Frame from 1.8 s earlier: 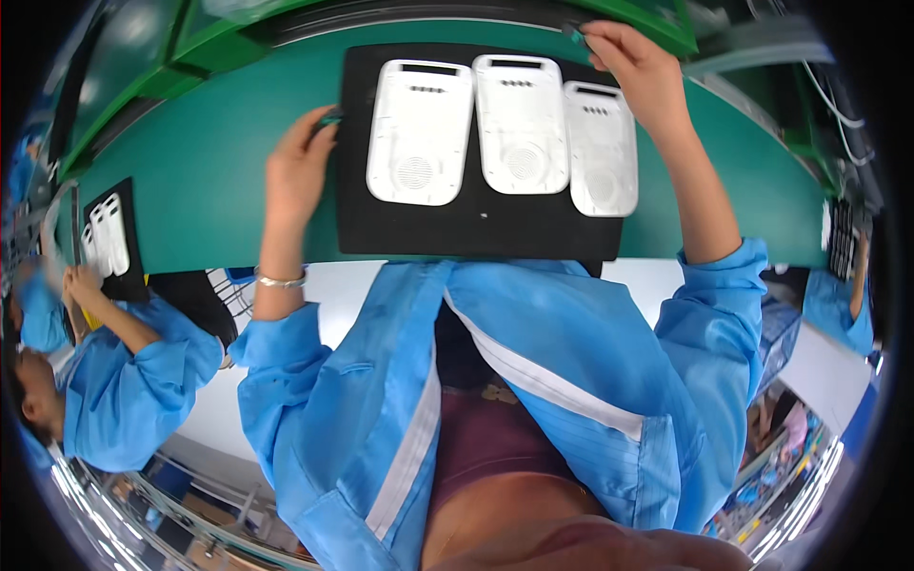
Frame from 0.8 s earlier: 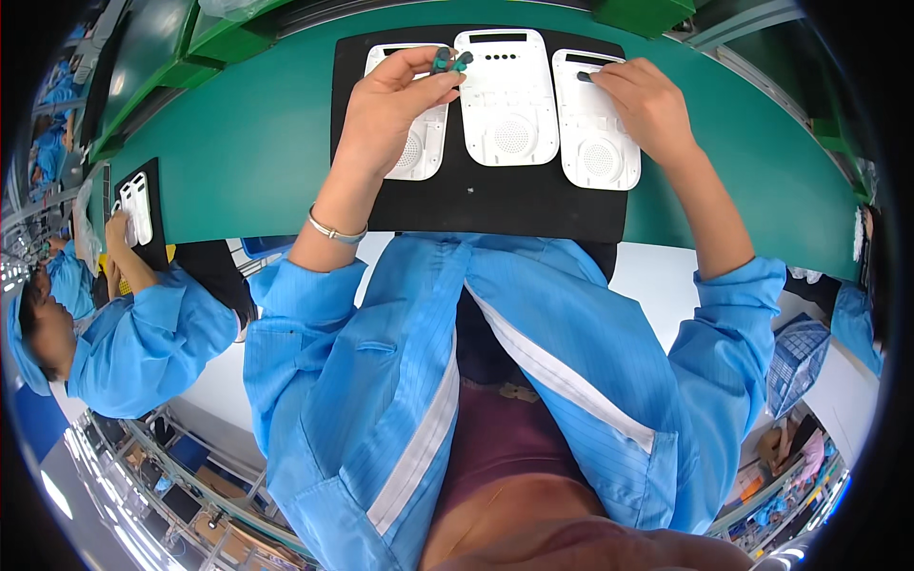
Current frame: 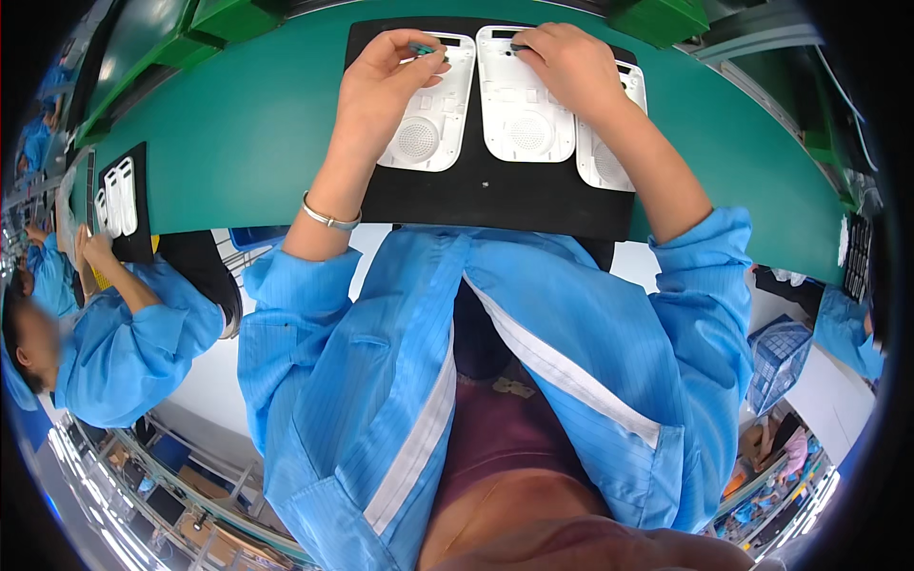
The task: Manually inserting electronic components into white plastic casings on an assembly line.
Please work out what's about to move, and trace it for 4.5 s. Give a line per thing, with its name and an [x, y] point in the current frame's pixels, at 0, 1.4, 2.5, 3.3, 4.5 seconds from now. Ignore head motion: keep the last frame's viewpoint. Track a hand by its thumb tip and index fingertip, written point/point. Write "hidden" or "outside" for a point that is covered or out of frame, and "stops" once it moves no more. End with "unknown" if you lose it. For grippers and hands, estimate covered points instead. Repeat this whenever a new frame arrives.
black tray with three white casings: [493, 128] [493, 128] [493, 128] [507, 125] [531, 120]
small green circuit board: [520, 49] [511, 50] [548, 48] stops
left hand: [437, 59]/[432, 41] [409, 75]/[429, 58] [458, 101]/[446, 47] [523, 99]/[517, 46] [417, 88]/[407, 46]
right hand: [526, 54]/[525, 39] [545, 60]/[530, 49] [569, 86]/[570, 49] [600, 122]/[610, 89] [645, 140]/[645, 121]

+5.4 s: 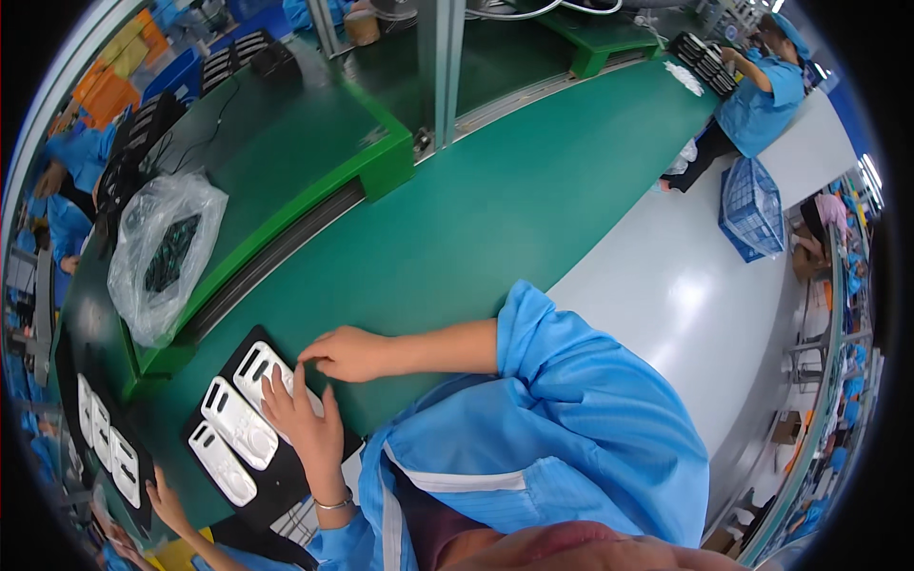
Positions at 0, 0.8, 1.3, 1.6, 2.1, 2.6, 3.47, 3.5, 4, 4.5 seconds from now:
black tray with three white casings: [257, 428] [237, 453] [202, 447] [163, 474] stops
left hand: [320, 396]/[298, 370] [279, 437]/[249, 410] [263, 466]/[249, 444] [280, 438]/[264, 421] [320, 395]/[311, 376] [310, 397]/[301, 379] [450, 283]/[458, 260] [451, 282]/[459, 260] [450, 285]/[459, 261] [450, 277]/[454, 256]
right hand: [326, 367]/[306, 356] [352, 326]/[337, 318] [344, 334]/[330, 327] [349, 329]/[335, 322] [345, 333]/[330, 326] [339, 338]/[324, 331] [506, 81]/[507, 74] [509, 76]/[511, 68] [527, 56]/[524, 56] [503, 116]/[505, 112]

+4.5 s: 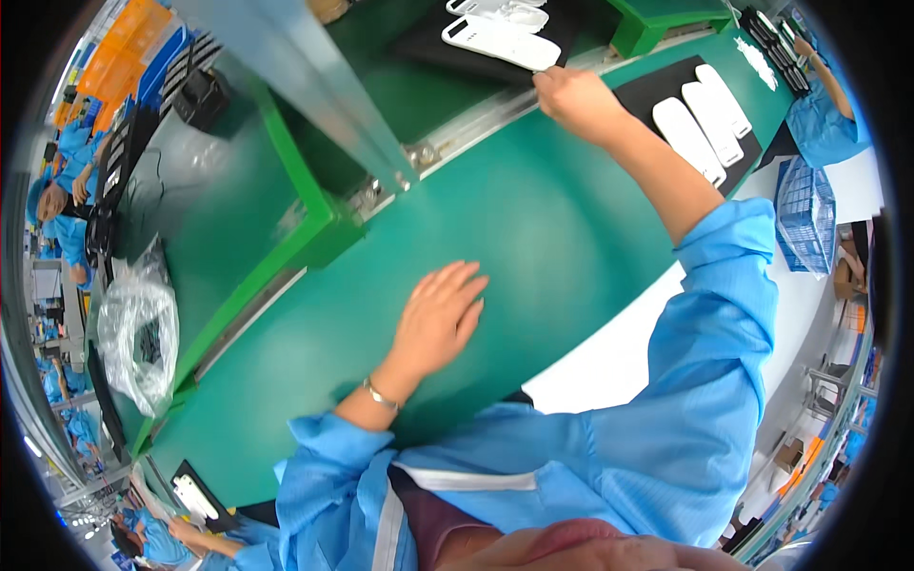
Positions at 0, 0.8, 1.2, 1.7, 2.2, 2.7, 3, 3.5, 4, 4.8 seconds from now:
black tray with three white casings: [488, 34] [519, 205] [457, 321] [460, 344] stops
small green circuit board: hidden hidden hidden hidden hidden [206, 264] [515, 238] [491, 242] [491, 231] [499, 288]
small green circuit board: hidden hidden hidden hidden hidden hidden hidden [383, 372] [398, 377] [427, 303]
left hand: [477, 307]/[483, 283] [501, 271]/[511, 255] [375, 369]/[369, 341] [301, 413]/[280, 398] [204, 275]/[202, 246] [188, 265]/[180, 254] [228, 317]/[221, 299] [390, 377]/[382, 356] [398, 385]/[396, 358] [414, 393]/[390, 369]
right hand: [549, 100]/[551, 94] [599, 319]/[596, 310] [606, 300]/[598, 285] [537, 246]/[519, 238] [209, 228]/[208, 221] [235, 239]/[232, 222] [514, 223]/[503, 214] [506, 231]/[498, 223] [510, 217]/[499, 212] [436, 295]/[428, 279]

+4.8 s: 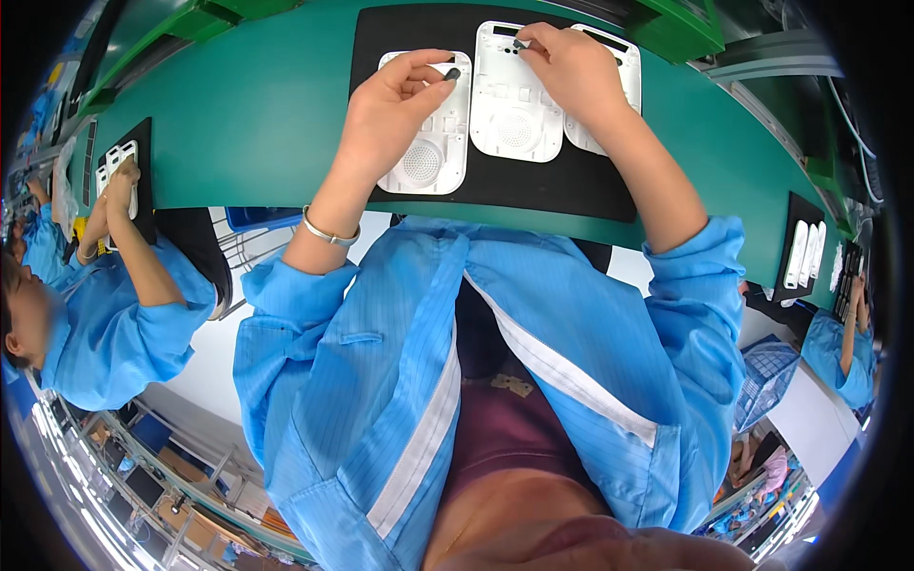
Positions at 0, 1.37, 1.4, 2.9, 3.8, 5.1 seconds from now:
black tray with three white casings: [494, 114] [494, 114] [494, 114] [494, 114] [477, 80] [414, 53]
small green circuit board: [450, 76] [402, 84] [402, 84] hidden [413, 58] [413, 58]
left hand: [450, 89]/[447, 59] [393, 99]/[390, 80] [396, 100]/[393, 79] [443, 72]/[437, 30] [529, 138]/[539, 125] [543, 94]/[560, 84]
right hand: [526, 52]/[528, 41] [446, 86]/[434, 77] [446, 88]/[434, 79] [644, 90]/[655, 66] [728, 171]/[730, 156] [758, 316]/[763, 313]

